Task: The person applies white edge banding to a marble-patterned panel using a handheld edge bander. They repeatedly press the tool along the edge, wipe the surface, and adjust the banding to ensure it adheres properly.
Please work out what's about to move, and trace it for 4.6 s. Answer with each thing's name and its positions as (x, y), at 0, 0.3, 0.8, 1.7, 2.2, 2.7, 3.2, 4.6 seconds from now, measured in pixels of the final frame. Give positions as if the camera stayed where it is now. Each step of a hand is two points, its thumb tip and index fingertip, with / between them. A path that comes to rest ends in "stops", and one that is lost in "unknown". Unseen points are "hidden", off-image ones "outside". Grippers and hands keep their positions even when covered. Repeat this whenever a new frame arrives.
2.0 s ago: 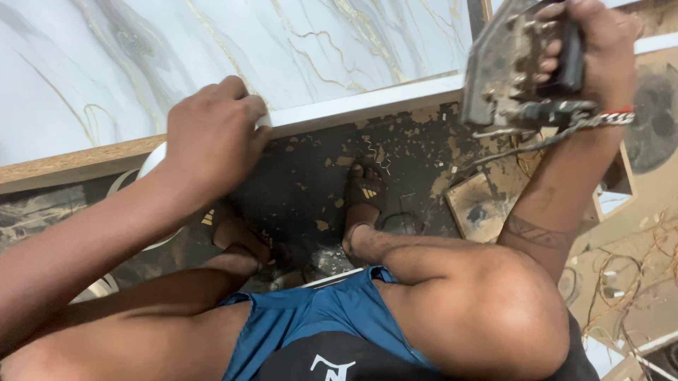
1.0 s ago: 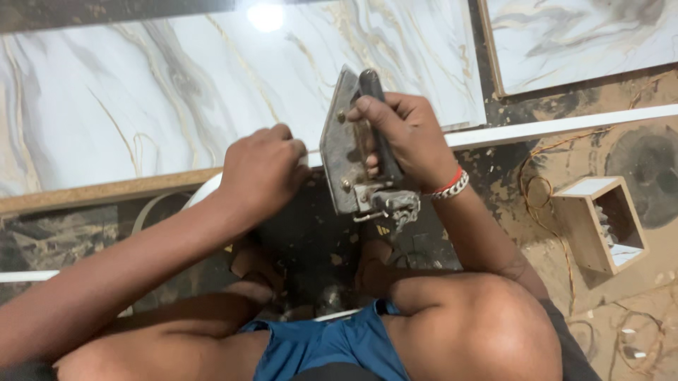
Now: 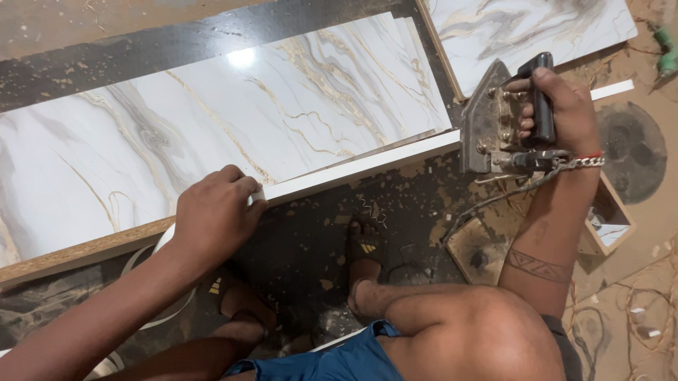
metal clothes iron with black handle: (503, 122) (468, 123) (321, 167) (278, 161) (371, 123) (496, 90) (396, 107) (271, 140)
long marble-patterned particleboard panel: (318, 184) (315, 182) (286, 193) (264, 182) (286, 164) (300, 158) (286, 159) (245, 171)
white edge banding strip: (318, 179) (315, 176) (282, 186) (250, 178) (286, 158) (300, 152) (285, 154) (241, 162)
left hand: (260, 202)/(252, 196) (261, 197)/(252, 194) (255, 200)/(248, 199) (242, 187)/(230, 178) (239, 173)/(226, 173) (242, 177)/(229, 172) (238, 177)/(227, 178) (234, 178)/(223, 163)
right hand: (540, 69)/(513, 86) (499, 76)/(480, 93) (316, 122)/(310, 144) (268, 117)/(266, 140) (380, 73)/(367, 95) (540, 30)/(513, 56) (416, 53)/(402, 79) (261, 95)/(261, 120)

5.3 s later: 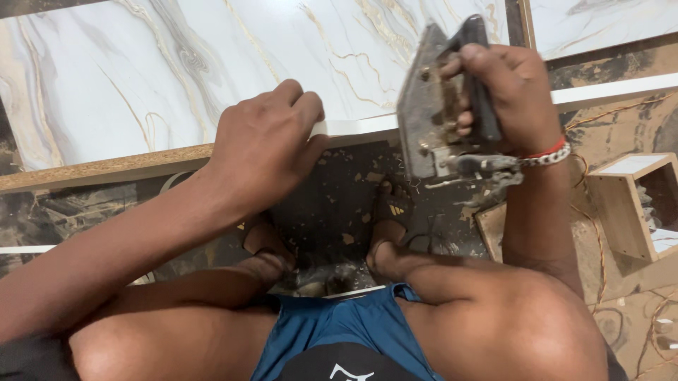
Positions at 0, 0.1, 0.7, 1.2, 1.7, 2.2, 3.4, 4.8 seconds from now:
metal clothes iron with black handle: (445, 106) (460, 101) (471, 88) (327, 112) (338, 122) (338, 126) (630, 207) hidden
long marble-patterned particleboard panel: (344, 139) (349, 137) (333, 134) (307, 138) (308, 144) (303, 145) (385, 133) (369, 145)
white edge banding strip: (344, 127) (349, 124) (333, 128) (307, 130) (303, 136) (301, 136) (387, 120) (370, 133)
left hand: (318, 136)/(304, 123) (327, 131)/(314, 119) (291, 139)/(281, 132) (291, 140)/(280, 132) (292, 146)/(278, 134) (289, 147)/(274, 138) (318, 139)/(321, 119) (320, 140)/(326, 124)
right hand: (474, 53)/(452, 75) (500, 45)/(474, 67) (521, 34)/(493, 60) (352, 66)/(341, 94) (343, 73)/(334, 99) (339, 75)/(330, 102) outside/(654, 192) (411, 141)/(418, 115)

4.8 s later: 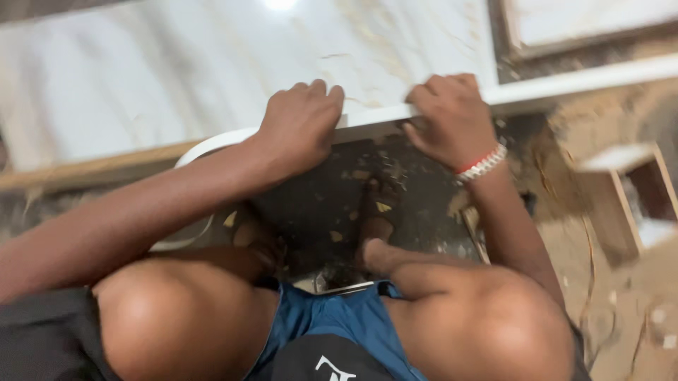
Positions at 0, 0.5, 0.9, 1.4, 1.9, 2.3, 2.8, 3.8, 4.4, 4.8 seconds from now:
long marble-patterned particleboard panel: (366, 127) (247, 129) (262, 133) (284, 122) (359, 103) (349, 109) (364, 113) (343, 108) (347, 109) (357, 114)
white edge banding strip: (366, 116) (235, 112) (242, 111) (281, 107) (359, 95) (349, 101) (409, 97) (343, 90) (276, 105) (360, 100)
left hand: (321, 124)/(326, 108) (110, 163)/(86, 140) unknown
right hand: (404, 124)/(409, 98) (338, 110)/(340, 95) (334, 107)/(344, 91) (364, 108)/(378, 89) (417, 110)/(441, 56) (542, 30)/(547, 57) (354, 76)/outside unknown

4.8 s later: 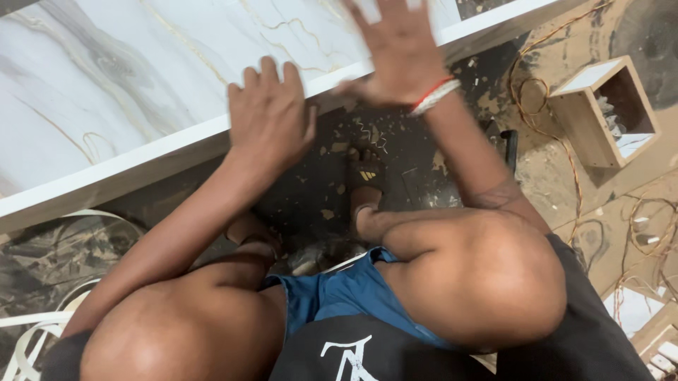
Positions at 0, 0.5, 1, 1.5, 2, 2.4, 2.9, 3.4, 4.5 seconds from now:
long marble-patterned particleboard panel: (328, 95) (318, 93) (344, 76) (346, 83) (339, 83) (358, 76) (338, 92) (327, 96) (239, 119)
white edge banding strip: (328, 81) (319, 78) (338, 60) (400, 46) (339, 71) (357, 60) (397, 50) (324, 78) (232, 107)
left hand: (308, 103)/(283, 88) (263, 116)/(232, 93) (324, 80)/(312, 36) (327, 103)/(307, 82) (284, 113)/(260, 88) (344, 77)/(339, 32) (338, 109)/(330, 81) (281, 113)/(254, 86) (124, 161)/(106, 154)

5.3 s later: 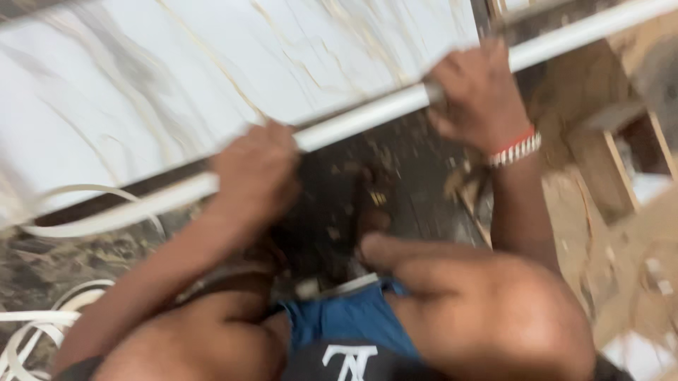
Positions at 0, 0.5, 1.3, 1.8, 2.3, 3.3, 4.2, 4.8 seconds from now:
metal clothes iron with black handle: (522, 205) (522, 205) (522, 205) (522, 205) (516, 187) (618, 85) (503, 44) (552, 67)
long marble-patterned particleboard panel: (424, 101) (437, 93) (445, 91) (461, 85) (467, 79) (459, 81) (442, 94) (437, 97)
white edge banding strip: (392, 106) (408, 98) (429, 83) (456, 80) (468, 73) (459, 76) (317, 135) (308, 139)
left hand: (274, 161)/(276, 151) (320, 139)/(327, 123) (366, 111)/(374, 105) (399, 103)/(409, 97) (406, 102)/(416, 96) (405, 109)/(419, 96) (378, 123)/(385, 115) (365, 130)/(381, 108)
right hand: (428, 102)/(433, 84) (442, 99)/(444, 75) (441, 91)/(453, 73) (561, 114)/(565, 114) (537, 146)/(515, 167) outside (493, 13)/outside (490, 10)/outside

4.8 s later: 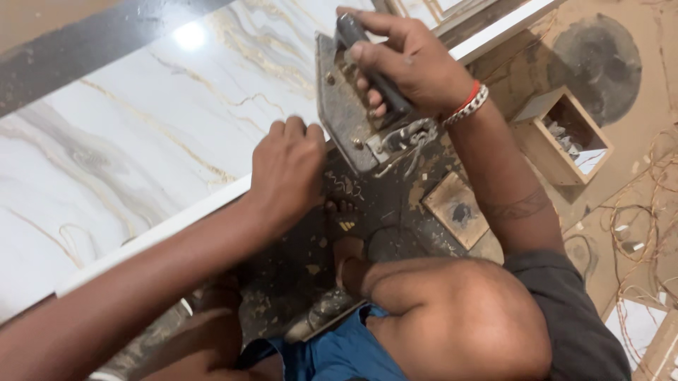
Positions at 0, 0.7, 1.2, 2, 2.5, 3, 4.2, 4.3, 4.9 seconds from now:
metal clothes iron with black handle: (358, 101) (392, 76) (375, 81) (359, 74) (385, 64) (341, 87) (331, 93) (332, 94) (338, 95)
long marble-patterned particleboard panel: (350, 125) (348, 129) (338, 130) (332, 121) (344, 113) (356, 102) (351, 108) stops
white edge banding strip: (242, 186) (345, 122) (331, 125) (322, 118) (337, 109) (312, 124) (304, 130) stops
left hand: (294, 167)/(304, 145) (317, 159)/(318, 159) (294, 154)/(301, 147) (279, 159)/(287, 149) (281, 155)/(287, 146) (278, 155)/(283, 145) (290, 143)/(287, 141) (290, 143)/(286, 140) (291, 147)/(288, 145)
right hand: (358, 50)/(340, 16) (396, 25)/outside (373, 32)/(355, 3) (362, 26)/(346, 1) (394, 13)/outside (343, 38)/(328, 11) (340, 41)/(325, 16) (338, 41)/(324, 15) (333, 46)/(321, 21)

